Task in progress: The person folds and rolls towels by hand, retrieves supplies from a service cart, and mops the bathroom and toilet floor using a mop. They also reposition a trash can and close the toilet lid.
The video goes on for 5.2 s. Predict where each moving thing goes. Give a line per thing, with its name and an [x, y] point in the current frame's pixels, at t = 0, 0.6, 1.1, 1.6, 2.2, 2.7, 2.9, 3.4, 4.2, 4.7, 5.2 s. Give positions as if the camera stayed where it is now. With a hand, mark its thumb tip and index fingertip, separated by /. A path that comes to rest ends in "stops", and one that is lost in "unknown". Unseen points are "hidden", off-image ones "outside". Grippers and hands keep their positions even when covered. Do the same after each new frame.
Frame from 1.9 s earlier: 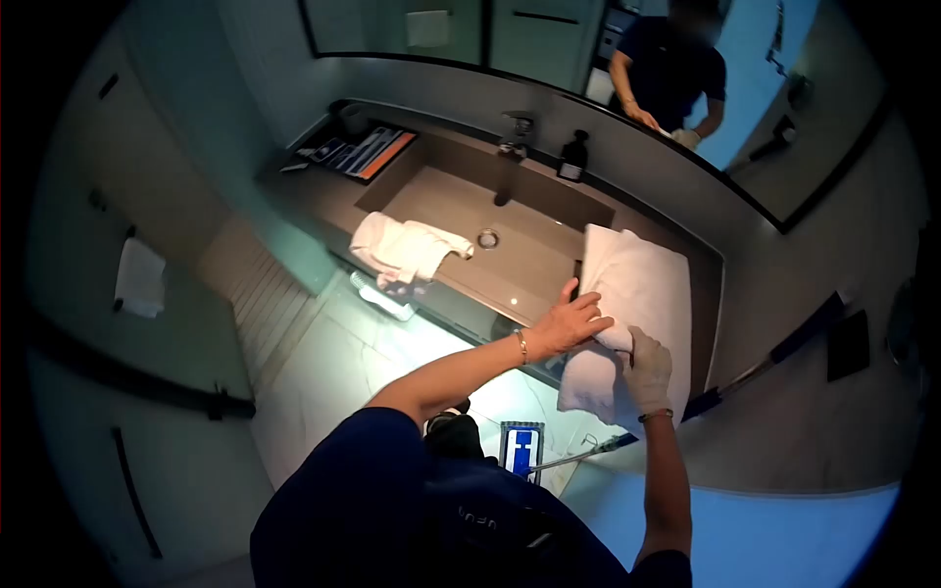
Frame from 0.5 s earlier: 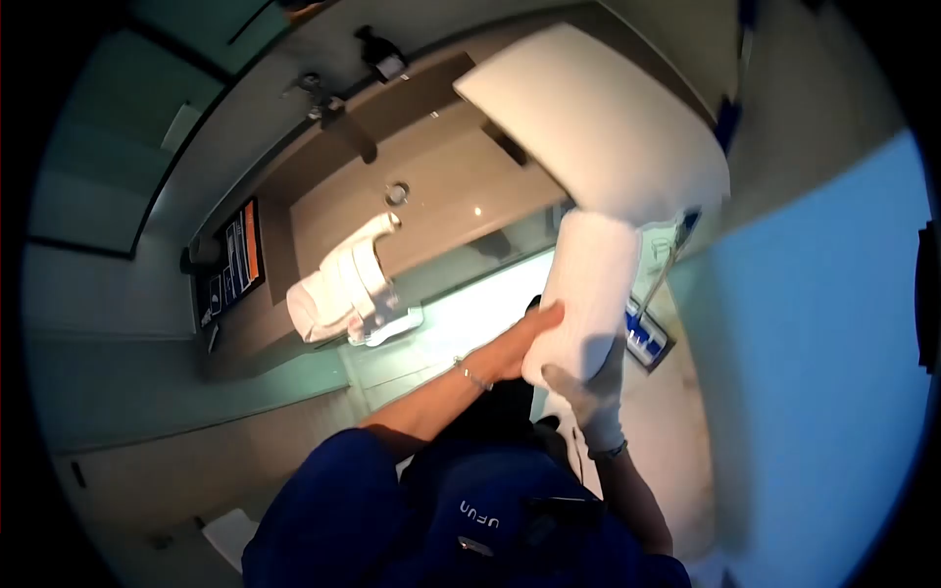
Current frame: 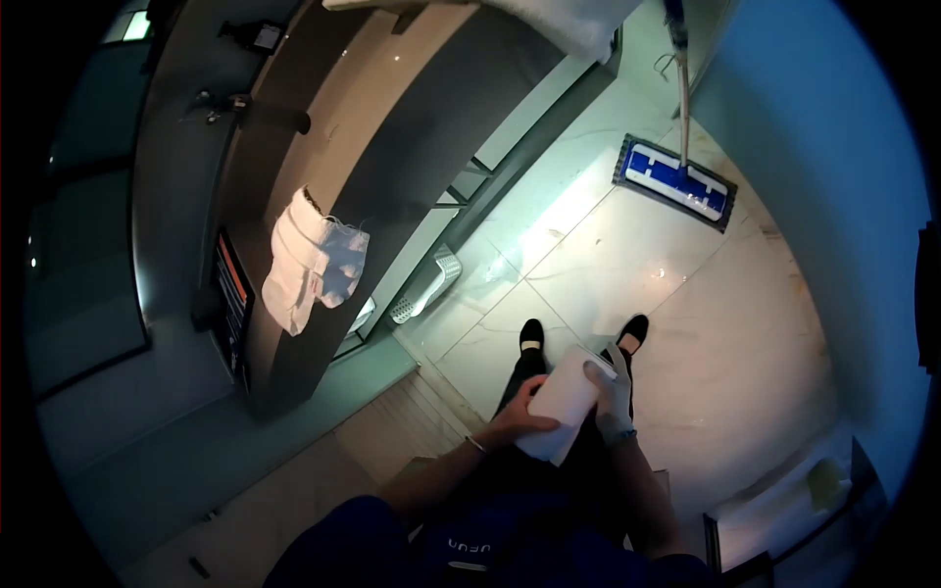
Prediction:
white bath towel: [566, 21] [566, 21] [566, 21] [537, 27] [554, 8] [609, 40] [584, 24] outside [551, 2] outside [500, 14]
left hand: [556, 425]/[547, 376] [412, 203]/[411, 203] [502, 222]/[517, 205] outside unknown
right hand: [591, 366]/[606, 345] [622, 435]/[629, 433] [698, 103]/[689, 92] outside unknown

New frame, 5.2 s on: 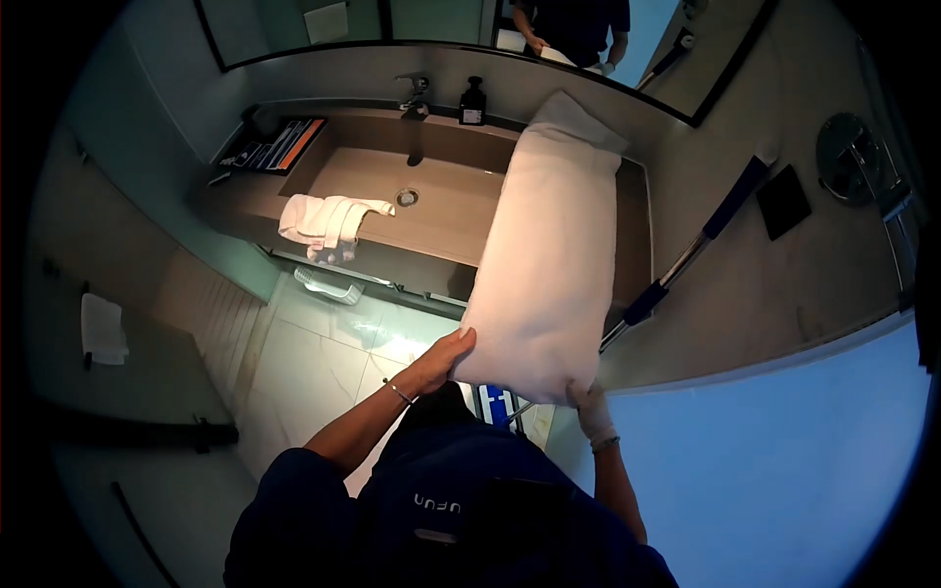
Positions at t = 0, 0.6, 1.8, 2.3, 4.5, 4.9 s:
white bath towel: [548, 253] [547, 262] [543, 189] [539, 187] [515, 230] [340, 384]
left hand: [475, 330]/[490, 333] [463, 396]/[474, 365] [504, 240]/[477, 197] [492, 255]/[514, 241] [474, 220]/[507, 242] [298, 384]/[328, 393]
right hand: [570, 385]/[572, 369] [557, 415]/[560, 391] [546, 299]/[541, 260] [563, 282]/[555, 239] [510, 300]/[548, 284] [372, 418]/[374, 414]

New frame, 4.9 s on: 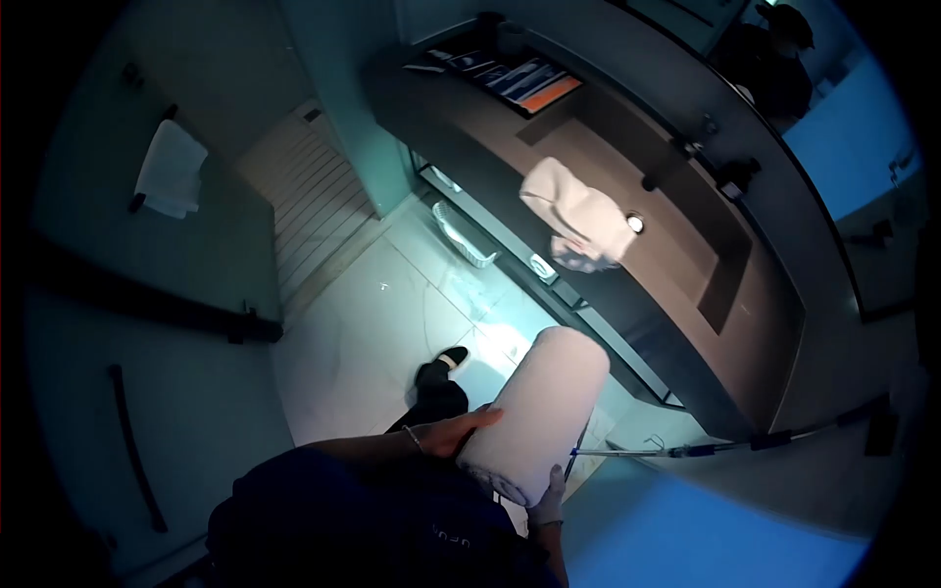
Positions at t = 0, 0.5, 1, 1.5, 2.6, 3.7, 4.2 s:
white bath towel: [537, 415] [431, 240] hidden hidden hidden hidden hidden
crumpled white hand towel: hidden hidden hidden hidden [324, 469] outside hidden
small blue amenity packet: [425, 68] [425, 68] [425, 68] [425, 68] hidden outside hidden
left hand: [503, 408]/[516, 418] [418, 253]/[426, 243] [461, 223]/[464, 216] [465, 246]/[469, 239] [362, 501]/[358, 486] outside outside
right hand: [561, 465]/[543, 447] [442, 300]/[455, 305] [436, 398]/[454, 406] [613, 205]/[655, 211] [423, 69]/[408, 66] outside unknown

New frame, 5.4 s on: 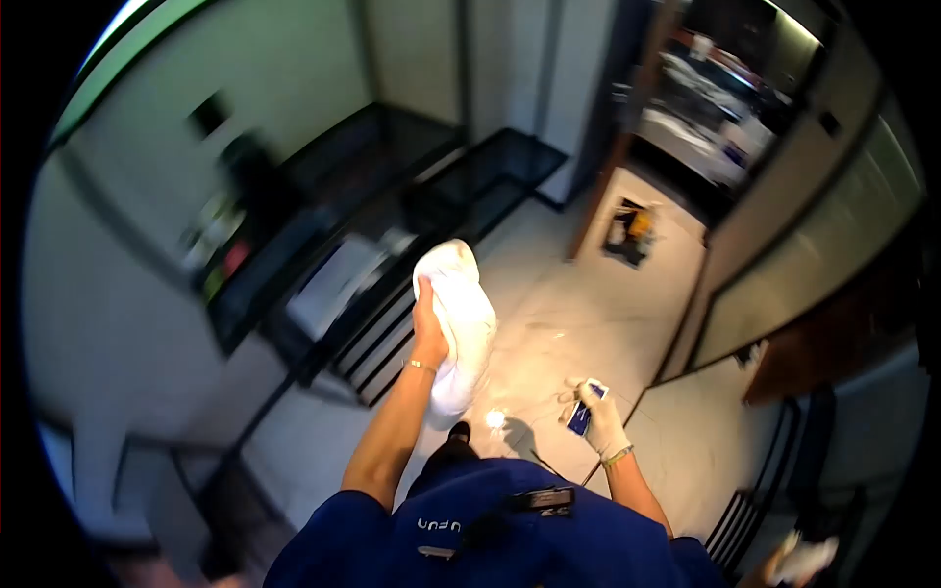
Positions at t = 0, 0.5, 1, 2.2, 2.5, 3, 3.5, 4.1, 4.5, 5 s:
crumpled white hand towel: [459, 323] [688, 292] [674, 173] [688, 109] [689, 102] hidden hidden hidden hidden hidden
small blue amenity packet: [585, 409] hidden hidden [745, 75] [734, 58] hidden hidden hidden hidden hidden
folded white hand towel: hidden hidden hidden [725, 102] [725, 102] [725, 102] [725, 102] [725, 102] [728, 105] [709, 91]
left hand: [427, 281]/[455, 280] [673, 256]/[676, 269] [681, 173]/[679, 172] [690, 106]/[688, 109] [684, 96]/[685, 100] [666, 125]/[665, 130] [709, 98]/[707, 100] [724, 80]/[726, 79] [717, 89]/[715, 90] [694, 101]/[704, 108]
right hand: [583, 387]/[568, 386] [695, 302]/[686, 298] [685, 173]/[683, 167] [746, 56]/[746, 55] [734, 41]/[733, 42] [729, 44]/[731, 44] [723, 51]/[722, 52] [724, 96]/[723, 99] [724, 93]/[717, 94] [717, 94]/[716, 90]

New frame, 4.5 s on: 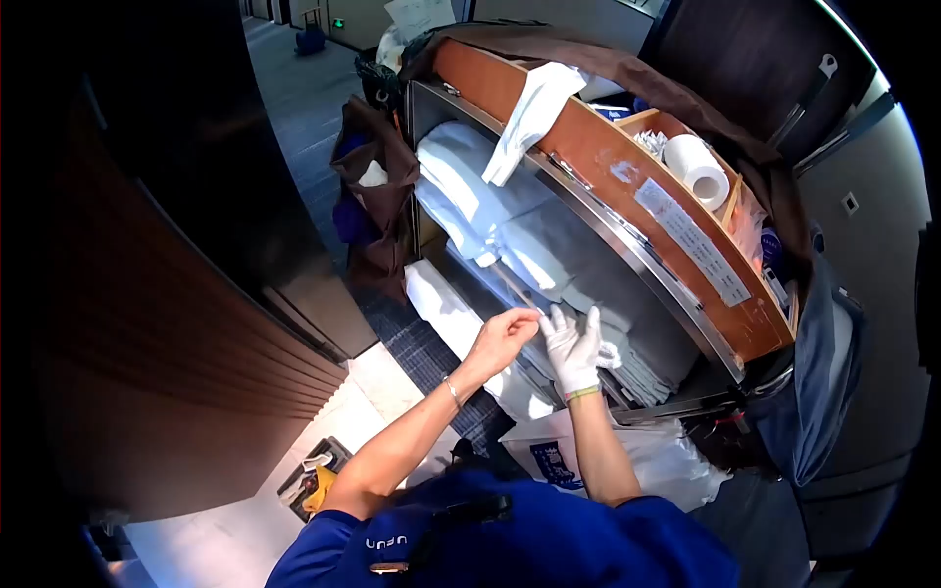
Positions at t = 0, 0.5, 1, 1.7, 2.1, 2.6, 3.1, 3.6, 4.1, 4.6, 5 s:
folded white hand towel: [595, 350] [348, 445] [232, 565] hidden hidden hidden hidden hidden hidden hidden hidden
left hand: [534, 326]/[534, 316] [284, 462]/[335, 471] outside/[224, 583] unknown
right hand: [596, 307]/[575, 297] [358, 484]/[353, 470] [221, 531]/[217, 519] unknown

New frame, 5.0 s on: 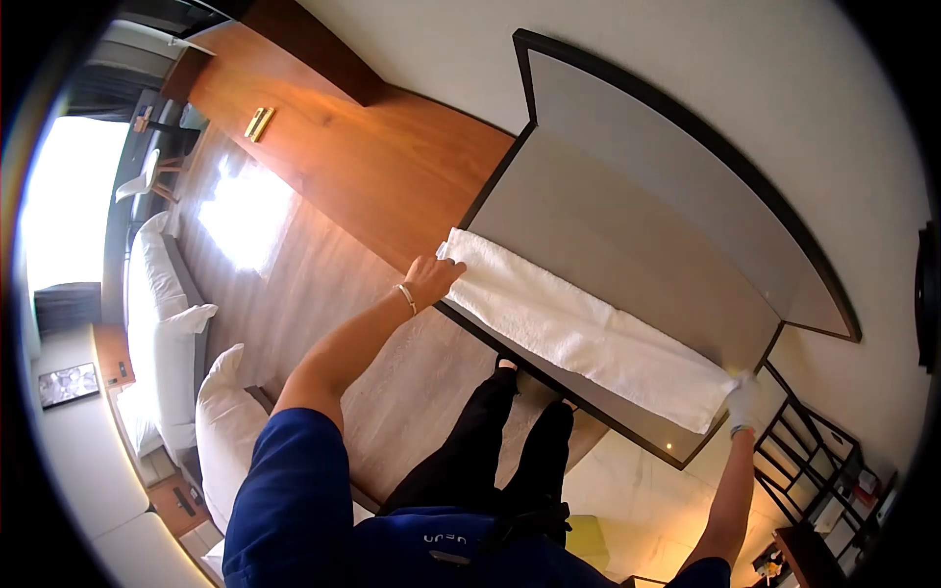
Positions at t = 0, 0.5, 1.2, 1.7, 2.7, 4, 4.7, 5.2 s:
folded white hand towel: [588, 331] [610, 316] [627, 300] [629, 335] [691, 373] [676, 355] [668, 350] [677, 345]
left hand: [451, 271]/[455, 268] [459, 243]/[473, 229] [417, 227]/[419, 223] [457, 358]/[466, 360] [682, 353]/[690, 335] [663, 314]/[656, 312] [622, 341]/[637, 339] [625, 360]/[659, 354]
right hand: [737, 388]/[737, 381] [732, 371]/[733, 353] [767, 364]/[772, 364] [728, 375]/[735, 362] [683, 403]/[685, 401] [662, 394]/[658, 393] [635, 388]/[648, 380] [643, 373]/[666, 366]

